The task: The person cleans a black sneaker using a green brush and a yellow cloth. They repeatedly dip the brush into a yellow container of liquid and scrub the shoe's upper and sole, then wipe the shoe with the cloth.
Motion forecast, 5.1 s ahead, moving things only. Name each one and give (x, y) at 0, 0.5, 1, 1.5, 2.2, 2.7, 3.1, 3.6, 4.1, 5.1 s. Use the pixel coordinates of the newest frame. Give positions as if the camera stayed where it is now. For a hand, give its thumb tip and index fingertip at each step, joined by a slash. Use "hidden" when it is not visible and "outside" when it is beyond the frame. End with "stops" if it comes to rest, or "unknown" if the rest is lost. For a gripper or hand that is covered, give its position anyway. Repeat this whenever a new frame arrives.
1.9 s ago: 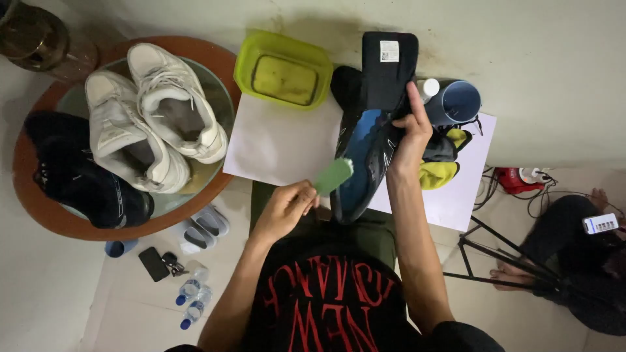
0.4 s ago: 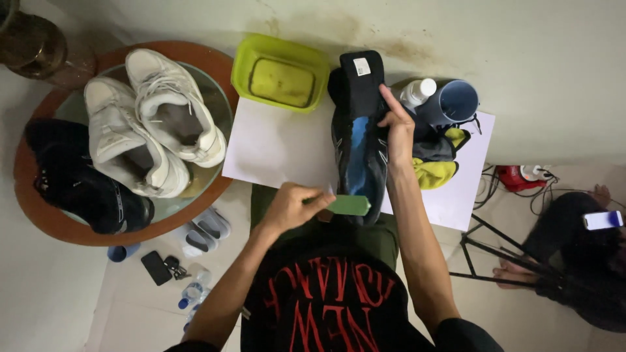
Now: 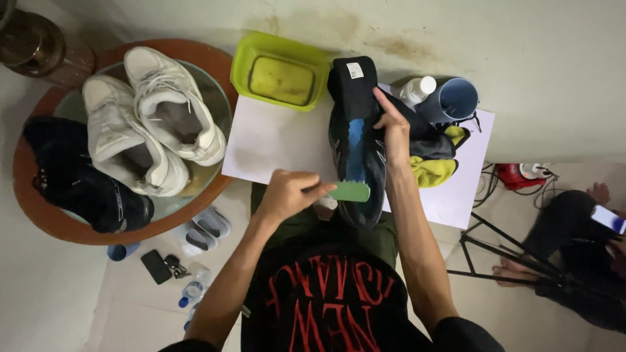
black sneaker with blue lining: (358, 145) (369, 140) (382, 124) (387, 121) (382, 121) (389, 125) (397, 151) (365, 160) (360, 161) (369, 155)
green brush: (341, 192) (323, 163) (336, 189) (353, 180) (336, 185) (300, 169) (304, 137) (300, 109) (289, 90) (291, 66)
left hand: (336, 185)/(304, 195) (313, 156)/(297, 186) (330, 186)/(314, 203) (348, 174)/(327, 192) (329, 180)/(311, 192) (286, 168)/(290, 182) (318, 167)/(312, 155) (296, 145)/(300, 129) (283, 109)/(283, 110) (278, 63)/(266, 49)
right hand: (380, 127)/(375, 92) (388, 125)/(393, 82) (406, 117)/(419, 78) (409, 112)/(422, 74) (402, 112)/(411, 77) (415, 125)/(436, 87) (413, 168)/(474, 157) (401, 190)/(422, 163) (342, 152)/(335, 136) (318, 151)/(314, 135)

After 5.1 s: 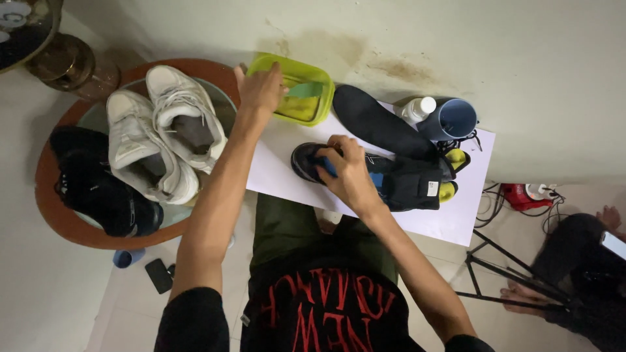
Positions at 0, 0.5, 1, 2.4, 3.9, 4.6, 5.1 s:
green brush: (298, 91) (293, 136) (302, 147) (318, 159) (310, 153) (288, 151) (284, 159)
left hand: (287, 88)/(275, 75) (282, 138)/(284, 133) (296, 134)/(288, 142) (313, 145)/(322, 134) (302, 145)/(295, 136) (276, 148)/(273, 147) (272, 153)/(270, 153)
right hand: (321, 170)/(318, 155) (328, 157)/(326, 147) (331, 152)/(329, 144) (331, 149)/(336, 150) stops

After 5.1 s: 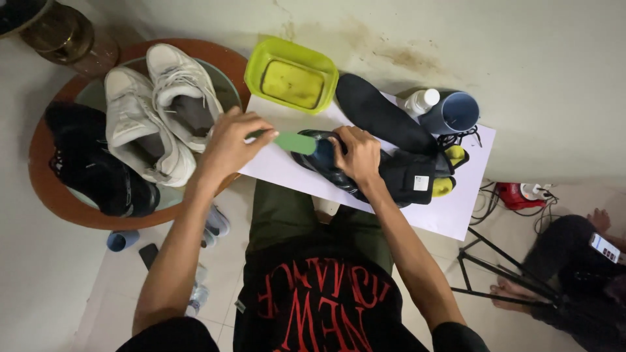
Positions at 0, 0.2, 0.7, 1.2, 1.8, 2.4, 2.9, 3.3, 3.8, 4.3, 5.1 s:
black sneaker with blue lining: (363, 169) (361, 168) (362, 168) (376, 159) (390, 162) (388, 156) (384, 152) (391, 149) stops
green brush: (287, 141) (297, 137) (277, 101) (315, 106) (320, 104) (332, 130) (309, 106) (295, 76) (306, 77) (309, 79) (290, 71)
left hand: (275, 135)/(273, 134) (286, 133)/(282, 131) (264, 111)/(260, 108) (330, 147)/(311, 122) (350, 149)/(327, 126) (354, 163)/(327, 142) (308, 132)/(303, 122) (283, 82)/(287, 69) (294, 80)/(291, 76) (285, 85)/(290, 76) (276, 82)/(273, 61)
right hand: (330, 136)/(334, 137) (328, 136)/(335, 138) (342, 160)/(340, 134) (376, 154)/(359, 127) (372, 166)/(383, 117) (374, 145)/(388, 112) (358, 178)/(373, 114) (363, 164)/(384, 110) (361, 167)/(384, 110) (362, 167)/(385, 111) (387, 164)/(385, 109)

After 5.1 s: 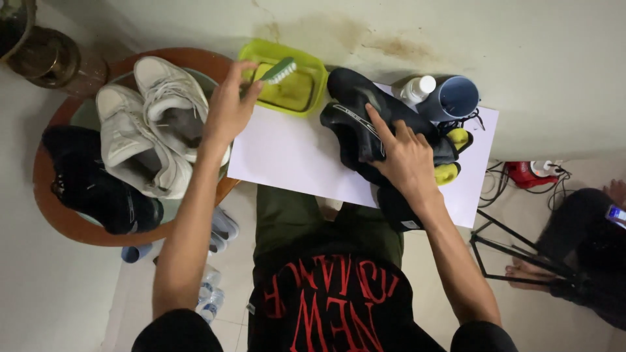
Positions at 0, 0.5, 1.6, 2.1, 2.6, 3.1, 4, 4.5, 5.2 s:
black sneaker with blue lining: (379, 143) (378, 134) (373, 139) (368, 144) stops
green brush: (273, 74) (297, 132) (336, 143) (358, 175) (343, 158) (356, 172) (347, 166) (360, 182) (340, 160)
left hand: (260, 87)/(255, 66) (290, 140)/(286, 136) (340, 149)/(338, 145) (358, 176)/(353, 175) (341, 161)/(337, 160) (349, 177)/(348, 175) (340, 173)/(340, 164) (356, 193)/(356, 184) (333, 173)/(337, 162)
right hand: (380, 161)/(371, 106) (351, 157)/(373, 93) (361, 127)/(365, 95) (354, 139)/(390, 97) (353, 138)/(393, 99) (353, 139)/(392, 100) (354, 139)/(387, 102) stops

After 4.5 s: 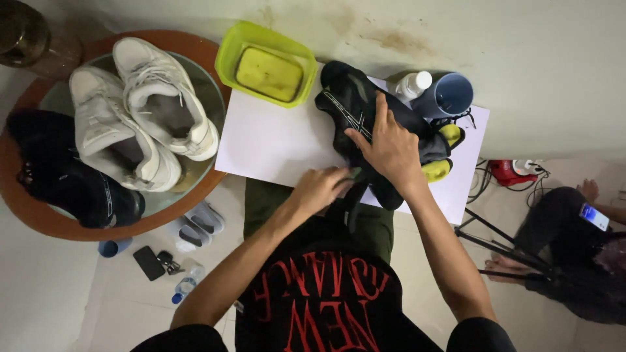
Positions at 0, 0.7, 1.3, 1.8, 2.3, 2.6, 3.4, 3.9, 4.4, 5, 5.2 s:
green brush: (352, 173) (332, 150) (328, 136) (327, 134) (348, 172) (349, 168) (347, 170) (327, 131) (318, 124) (322, 124) (325, 134)
left hand: (348, 184)/(349, 175) (325, 163)/(329, 152) (328, 146)/(326, 140) (324, 145)/(322, 136) (341, 179)/(342, 174) (344, 176)/(344, 170) (343, 177)/(342, 166) (324, 141)/(324, 132) (318, 132)/(316, 124) (325, 132)/(321, 121) (320, 142)/(320, 133)

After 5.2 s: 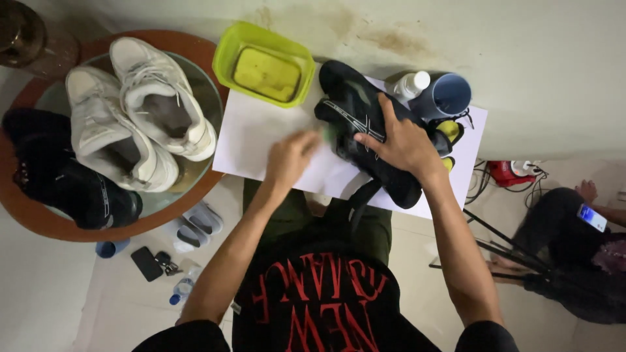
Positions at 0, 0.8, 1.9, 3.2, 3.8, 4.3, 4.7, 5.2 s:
green brush: (324, 136) (327, 133) (271, 66) (284, 69) (289, 69) (296, 70) (276, 55) (292, 93)
left hand: (319, 144)/(319, 135) (318, 144)/(318, 137) (254, 66)/(260, 62) (268, 67)/(250, 68) (275, 69)/(258, 68) (275, 62)/(269, 60) (266, 52)/(254, 57) (269, 92)/(278, 102)
right hand: (357, 136)/(379, 99) (366, 131)/(383, 95) (371, 130)/(391, 91) (368, 131)/(391, 92) (367, 131)/(390, 94) (367, 129)/(387, 95) stops

